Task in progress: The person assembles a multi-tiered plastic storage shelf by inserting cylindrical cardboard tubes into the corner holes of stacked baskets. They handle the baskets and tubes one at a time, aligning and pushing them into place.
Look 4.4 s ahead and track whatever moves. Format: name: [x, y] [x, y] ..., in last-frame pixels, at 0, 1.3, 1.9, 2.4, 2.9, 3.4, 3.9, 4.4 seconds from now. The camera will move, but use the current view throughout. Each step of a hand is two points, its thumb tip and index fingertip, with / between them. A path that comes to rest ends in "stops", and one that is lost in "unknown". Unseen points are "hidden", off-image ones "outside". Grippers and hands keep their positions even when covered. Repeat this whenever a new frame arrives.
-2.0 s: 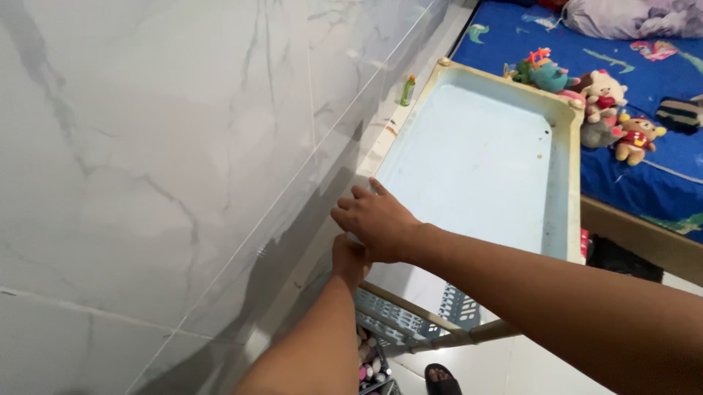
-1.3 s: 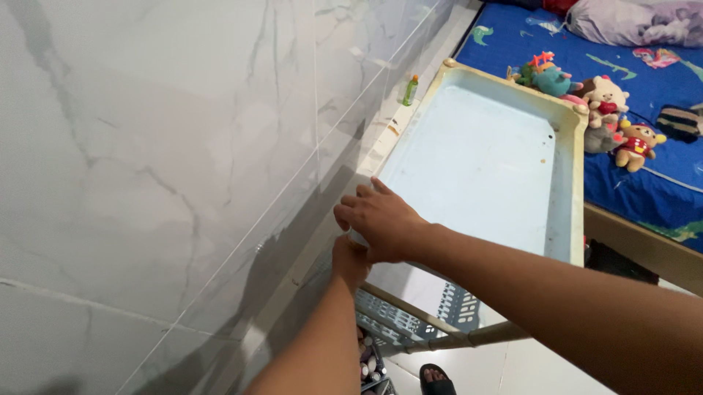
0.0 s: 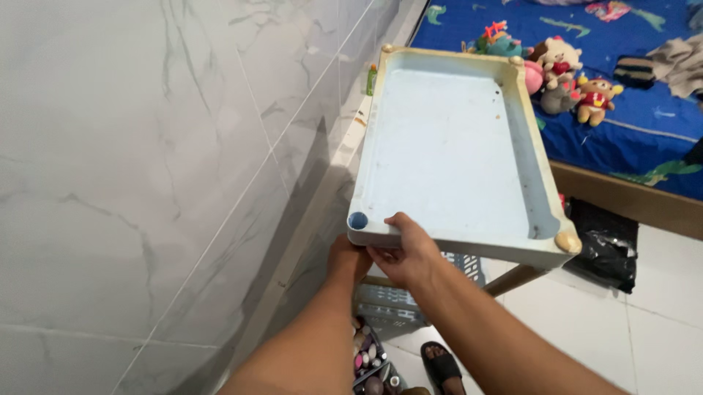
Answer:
light blue plastic tray with yellowed rim: [453, 156] [449, 142] [461, 148] [429, 163] [436, 165] [449, 153] [440, 163] [434, 160]
tiered blue basket shelf with corner tubes: [439, 283] [427, 261] [446, 281] [446, 281] [446, 281] [446, 281] [426, 287] [403, 281]
left hand: [371, 242]/[365, 251] [362, 178]/[355, 192] [374, 178]/[350, 180] [546, 275]/[537, 241] [509, 258]/[490, 239] [365, 209]/[346, 215] [347, 215]/[337, 213] [355, 200]/[332, 204]
right hand: [385, 218]/[379, 231] [346, 232]/[340, 242] [383, 270]/[368, 279] [552, 254]/[512, 249] [510, 283]/[495, 279] [362, 239]/[340, 247] [339, 248]/[327, 256] [494, 288]/[510, 274]

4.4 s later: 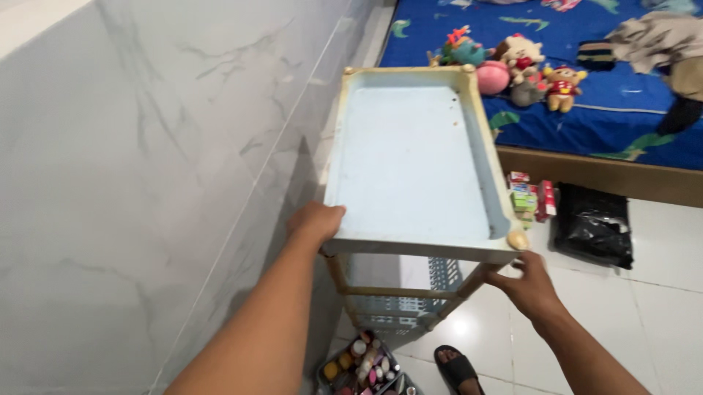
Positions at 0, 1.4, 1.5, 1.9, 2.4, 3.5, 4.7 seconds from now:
light blue plastic tray with yellowed rim: [413, 162] [417, 162] [416, 163] [417, 158] [428, 162] [387, 151] [378, 149]
left hand: [343, 210]/[325, 217] [338, 213]/[324, 239] [340, 210]/[321, 230] [343, 208]/[326, 229] [423, 135]/[409, 132] [466, 79]/[450, 66] [458, 76]/[442, 93]
right hand: [489, 275]/[504, 260] [494, 264]/[496, 245] [495, 267]/[497, 245] [538, 222]/[508, 234] [532, 168]/[508, 191] [461, 114]/[448, 125] [440, 118]/[431, 124]

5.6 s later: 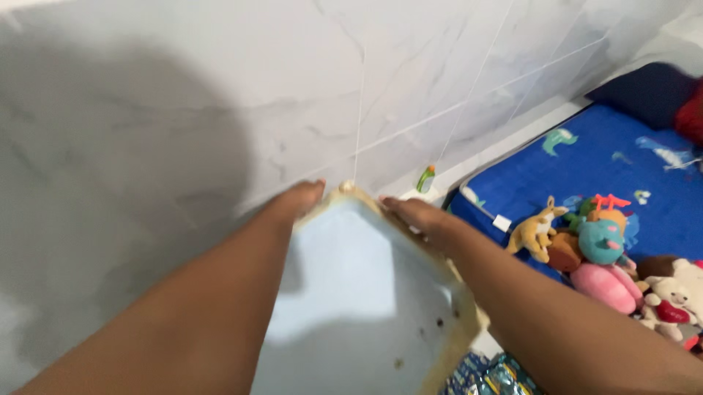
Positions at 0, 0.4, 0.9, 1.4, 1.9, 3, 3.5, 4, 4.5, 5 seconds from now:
light blue plastic tray with yellowed rim: [346, 324] [354, 326] [361, 336] [343, 338] [335, 332] [393, 355] [400, 340] [349, 330] [340, 342] [333, 341]
left hand: [323, 182]/[316, 200] [357, 197]/[348, 219] [363, 206]/[349, 229] [361, 204]/[346, 231] [367, 181]/[365, 221] [438, 227]/[423, 226] [437, 222]/[419, 219] [341, 253]/[320, 235] [245, 294]/[213, 283] [203, 315]/[171, 302]
right hand: [381, 202]/[384, 220] [358, 190]/[365, 212] [365, 192]/[369, 220] [341, 186]/[367, 218] [370, 185]/[391, 218] [420, 236]/[414, 244] [429, 219]/[419, 239] [507, 320]/[515, 337] [510, 340]/[517, 354] [514, 343]/[519, 363]

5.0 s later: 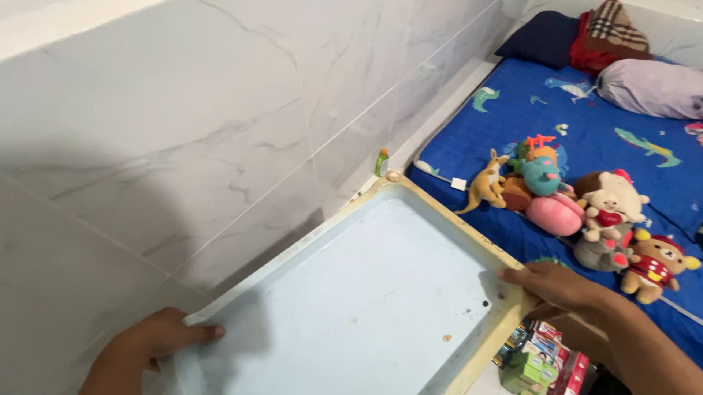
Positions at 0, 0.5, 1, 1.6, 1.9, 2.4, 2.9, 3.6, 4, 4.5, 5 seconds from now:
light blue plastic tray with yellowed rim: [351, 320] [354, 314] [369, 301] [373, 295] [366, 300] [372, 322] [379, 309] [379, 323] [375, 316] [348, 320] [414, 323]
left hand: [224, 334]/[188, 333] [344, 243]/[323, 219] [403, 160]/[382, 178] [404, 189]/[396, 196] [404, 187]/[393, 197] [412, 187]/[399, 197] [403, 167]/[379, 194] [209, 344]/[204, 375] [196, 339]/[208, 373] [101, 291]/[138, 331] [200, 259]/[227, 272]
right hand: [506, 271]/[516, 288] [505, 279]/[514, 296] [508, 290]/[506, 301] [500, 288]/[490, 296] [522, 242]/[503, 260] [386, 197]/[377, 214] [415, 182]/[397, 213] [466, 234]/[476, 228] [465, 232]/[469, 224] [464, 246]/[465, 233] [561, 273]/[566, 260]

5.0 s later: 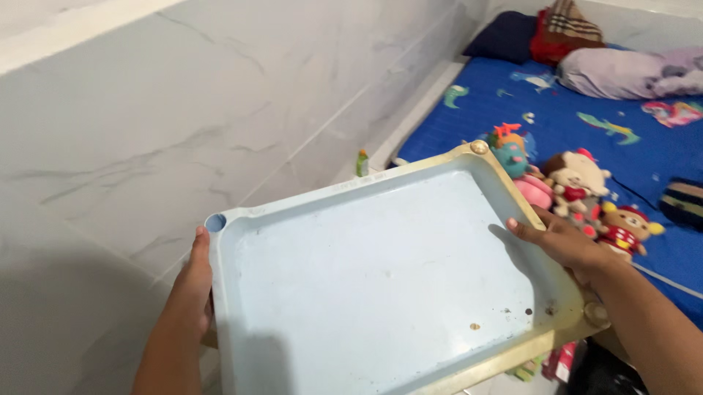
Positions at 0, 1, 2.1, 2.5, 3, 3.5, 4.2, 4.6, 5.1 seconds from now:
light blue plastic tray with yellowed rim: [387, 276] outside outside outside outside outside outside stops
left hand: [202, 228]/[225, 247] outside/[429, 379] outside outside outside outside outside outside outside
right hand: [507, 224]/[517, 219] outside outside outside outside outside outside outside outside

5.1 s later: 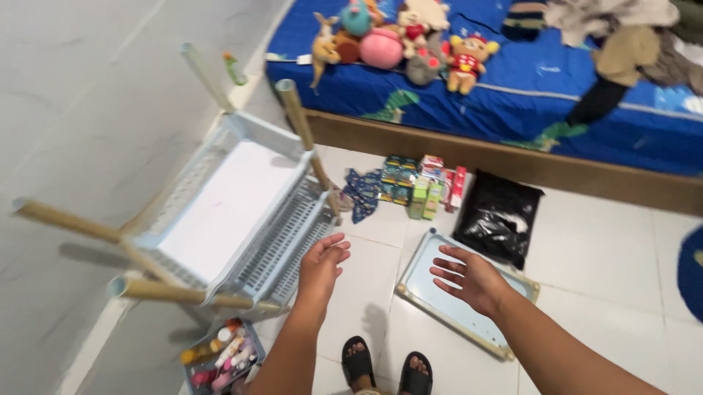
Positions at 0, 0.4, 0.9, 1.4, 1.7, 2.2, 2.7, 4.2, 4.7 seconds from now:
tiered blue basket shelf with corner tubes: [236, 214] [236, 214] [236, 214] [177, 214] [172, 212] [174, 196] [188, 191] stops
left hand: [338, 249]/[343, 240] [205, 278]/[203, 261] [175, 303]/[171, 270] [167, 306]/[164, 286] [169, 305]/[166, 288] [181, 268]/[170, 253] [204, 258]/[195, 236] [178, 246]/[184, 238] [208, 254]/[218, 246]
right hand: [447, 250]/[440, 251] [344, 261]/[339, 247] [232, 299]/[225, 278] [198, 308]/[201, 284] [189, 306]/[193, 284] [196, 277]/[194, 254] [234, 264]/[242, 241] [211, 251]/[229, 233] [220, 250]/[233, 233]

